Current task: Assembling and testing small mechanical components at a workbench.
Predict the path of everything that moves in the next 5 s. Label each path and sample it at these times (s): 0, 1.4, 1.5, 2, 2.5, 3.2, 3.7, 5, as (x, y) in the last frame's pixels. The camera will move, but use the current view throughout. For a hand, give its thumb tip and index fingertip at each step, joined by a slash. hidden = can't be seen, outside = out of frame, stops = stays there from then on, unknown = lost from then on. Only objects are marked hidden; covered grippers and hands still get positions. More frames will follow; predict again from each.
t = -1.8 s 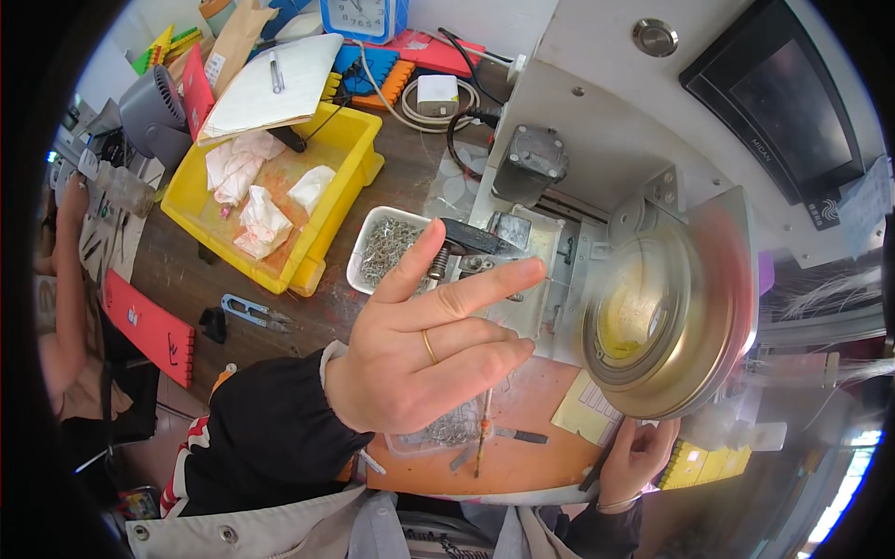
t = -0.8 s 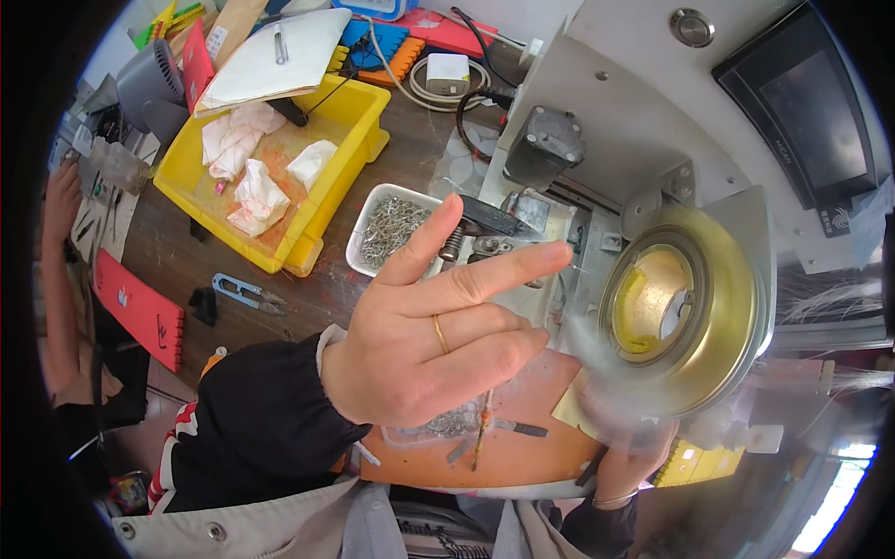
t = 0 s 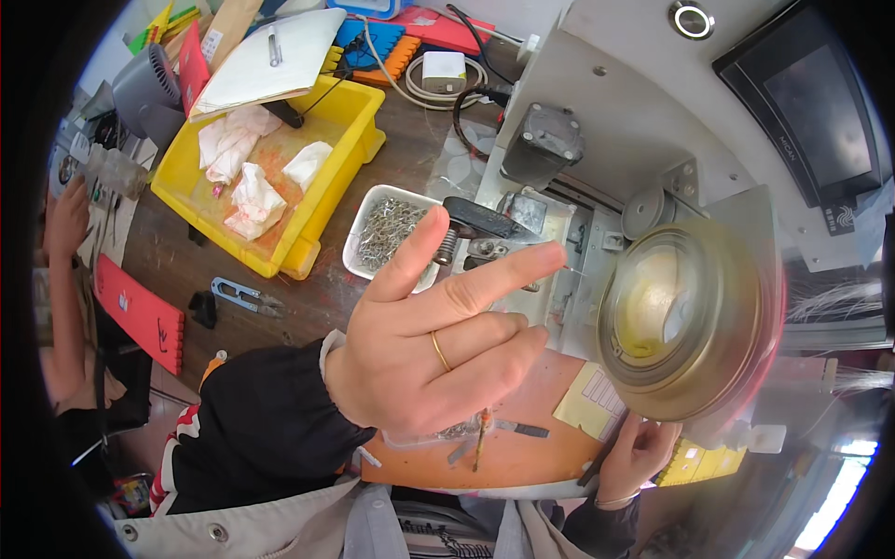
long black blade tool: (594, 465) (634, 459) (639, 455) (691, 496) (719, 530) hidden outside (776, 472)
left hand: (491, 340)/(516, 340) (479, 294)/(499, 305) (480, 289)/(501, 299) (473, 280)/(489, 289) (475, 290)/(491, 302) (500, 323)/(517, 333) (495, 380)/(531, 369) (509, 422)/(553, 405)
right hand: (639, 413)/(658, 397) (594, 443)/(626, 416) (597, 438)/(623, 411) (655, 461)/(640, 440) (678, 484)/(681, 466) (728, 531)/(754, 487) (645, 430)/(684, 438) (759, 437)/(776, 435)

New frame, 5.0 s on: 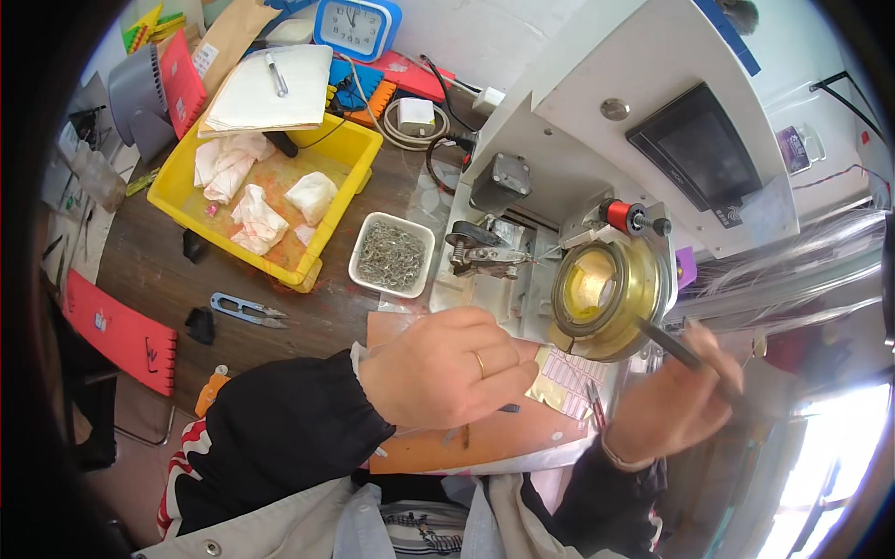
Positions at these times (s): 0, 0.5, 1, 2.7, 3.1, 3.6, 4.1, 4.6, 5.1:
long black blade tool: (699, 363) (545, 415) (555, 402) stops
red thread snips: (597, 407) (597, 407) (597, 404) (520, 329) (511, 324) (523, 404) (601, 399) (596, 393) (596, 393)
small fishhook with clear line: (536, 259) hidden hidden hidden hidden hidden hidden hidden (497, 267)
left hand: (498, 386)/(530, 364) (396, 307)/(420, 305) (187, 142)/(189, 119) (523, 251)/(517, 251) (520, 258)/(515, 257) (527, 262)/(530, 260) (233, 183)/(247, 161) (398, 300)/(402, 313) (441, 249)/(462, 274)
right hand: (687, 361)/(700, 358) (549, 421)/(542, 398) (597, 413)/(605, 394) (546, 289)/(512, 334) (532, 286)/(515, 330) (550, 379)/(496, 395) (605, 403)/(625, 378) (508, 309)/(485, 286) (511, 254)/(502, 257)

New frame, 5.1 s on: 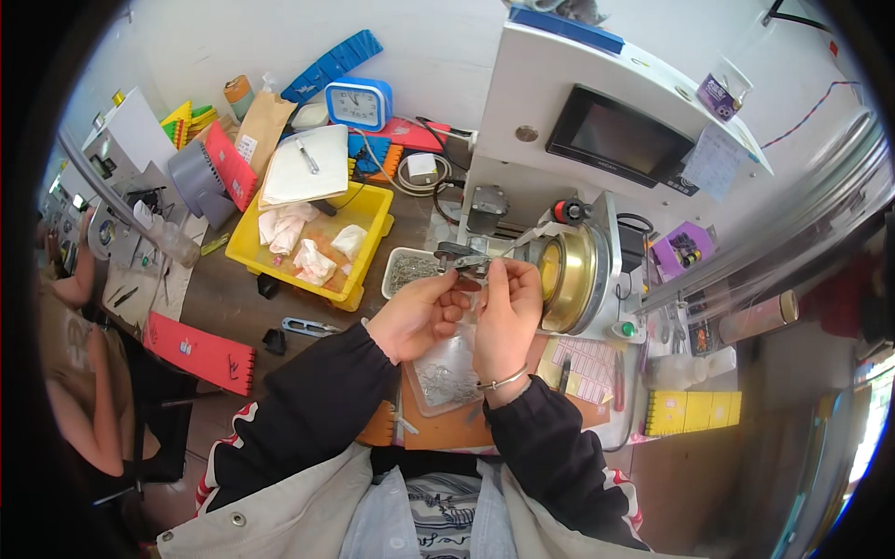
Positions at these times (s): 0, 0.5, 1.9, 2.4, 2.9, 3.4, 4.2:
small white glue bottle: (715, 363) (715, 363) (715, 363) (715, 363) (731, 365) (620, 396) (562, 361)
small fishhook with clear line: (482, 273) (496, 262) (507, 308) (500, 320) (479, 323) (490, 334) (495, 347)
left hand: (452, 268)/(472, 286) (477, 197)/(484, 193) (490, 312)/(493, 299) (480, 312)/(488, 314) (463, 316)/(469, 314) (465, 331)/(478, 328) (487, 361)/(489, 347)
right hand: (500, 263)/(497, 267) (500, 260)/(497, 268) (498, 313)/(500, 312) (530, 379)/(525, 360) (730, 366)/(734, 359) (649, 432)/(642, 390) (575, 398)/(594, 376)

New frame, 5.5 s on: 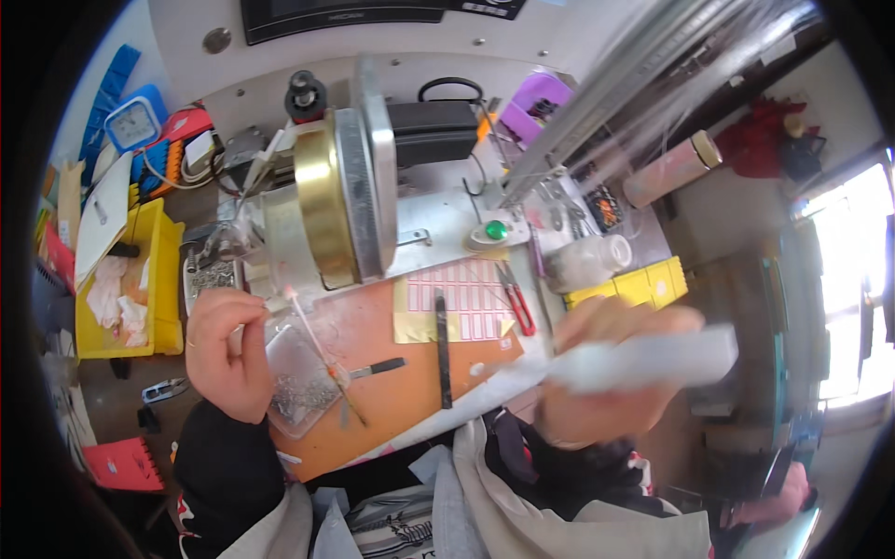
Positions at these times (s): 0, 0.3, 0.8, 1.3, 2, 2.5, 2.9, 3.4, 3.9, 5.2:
long black blade tool: (443, 349) (443, 349) (443, 349) (506, 353) (342, 361) (332, 360) (367, 387) (362, 367) (355, 368) (446, 366)
small white glue bottle: (643, 362) (714, 262) (659, 252) stops
small fishhook with clear line: (270, 312) (264, 308) (276, 311) (283, 311) (296, 319) (293, 315) (295, 320) (291, 310) (295, 314) (333, 188)
left hand: (257, 311)/(255, 309) (246, 313)/(248, 307) (265, 308)/(255, 307) (278, 321)/(266, 315) (285, 334)/(271, 332) (284, 330)/(269, 331) (281, 330)/(272, 332) (288, 323)/(272, 325) (292, 329)/(274, 327) (333, 203)/(326, 193)
right hand: (661, 355)/(644, 321) (707, 258)/(700, 247) (524, 360)/(533, 335) (533, 345)/(508, 347) (378, 434)/(382, 372) (350, 406)/(338, 365) (402, 418)/(392, 391) (364, 382)/(347, 352) (358, 381)/(338, 354) (386, 203)/(378, 191)

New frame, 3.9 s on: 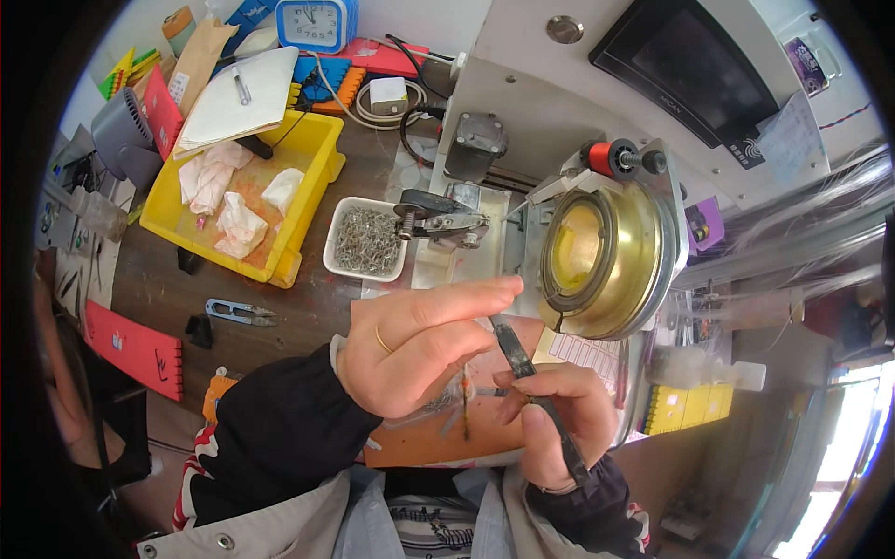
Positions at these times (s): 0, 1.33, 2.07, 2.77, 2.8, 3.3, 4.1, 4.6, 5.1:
long black blade tool: (538, 398) (556, 406) stops
small fishhook with clear line: (494, 327) (565, 226) (656, 465) (533, 313) (536, 312) (193, 114) (666, 477) (668, 467) (700, 426)
left hand: (468, 334)/(479, 335) (560, 239)/(557, 227) (641, 459)/(672, 455) (486, 320)/(513, 328) (489, 321)/(517, 330) (100, 150)/(125, 118) (657, 473)/(666, 471) (668, 464)/(674, 463) (636, 433)/(665, 414)
right hand: (522, 406)/(521, 379) (580, 253)/(579, 239) (636, 481)/(638, 468) (676, 315)/(711, 291) (680, 305)/(712, 282) (660, 425)/(689, 407) (654, 481)/(671, 474) (659, 468)/(670, 470) (696, 427)/(692, 427)

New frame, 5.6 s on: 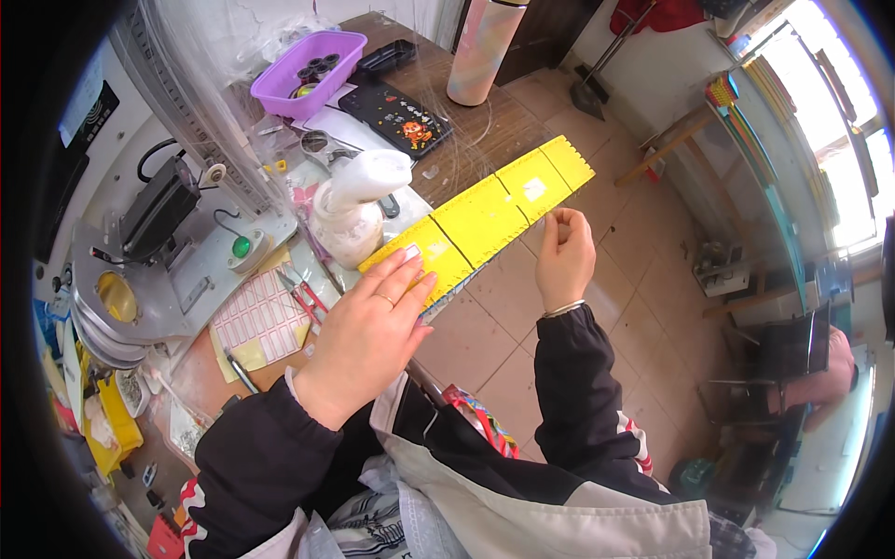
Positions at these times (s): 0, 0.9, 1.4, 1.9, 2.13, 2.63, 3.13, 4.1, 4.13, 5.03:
small silver fishhook: hidden hidden hidden (189, 429) (181, 424) (163, 463) (82, 368) (87, 341) (88, 342) (104, 335)
left hand: (423, 328)/(430, 279) (197, 443)/(188, 432) (200, 427)/(190, 423) (187, 436)/(177, 421) (181, 438)/(173, 423) (164, 471)/(142, 457) (82, 374)/(74, 357) (90, 351)/(82, 336) (91, 351)/(83, 336) (102, 362)/(95, 353)
right hand: (549, 219)/(554, 219) (354, 375)/(341, 338) (306, 417)/(276, 400) (217, 447)/(195, 434) (212, 448)/(195, 433) (172, 463)/(168, 458) (139, 390)/(145, 371) (115, 357)/(120, 358) (121, 368)/(127, 369) (114, 340)/(119, 337)

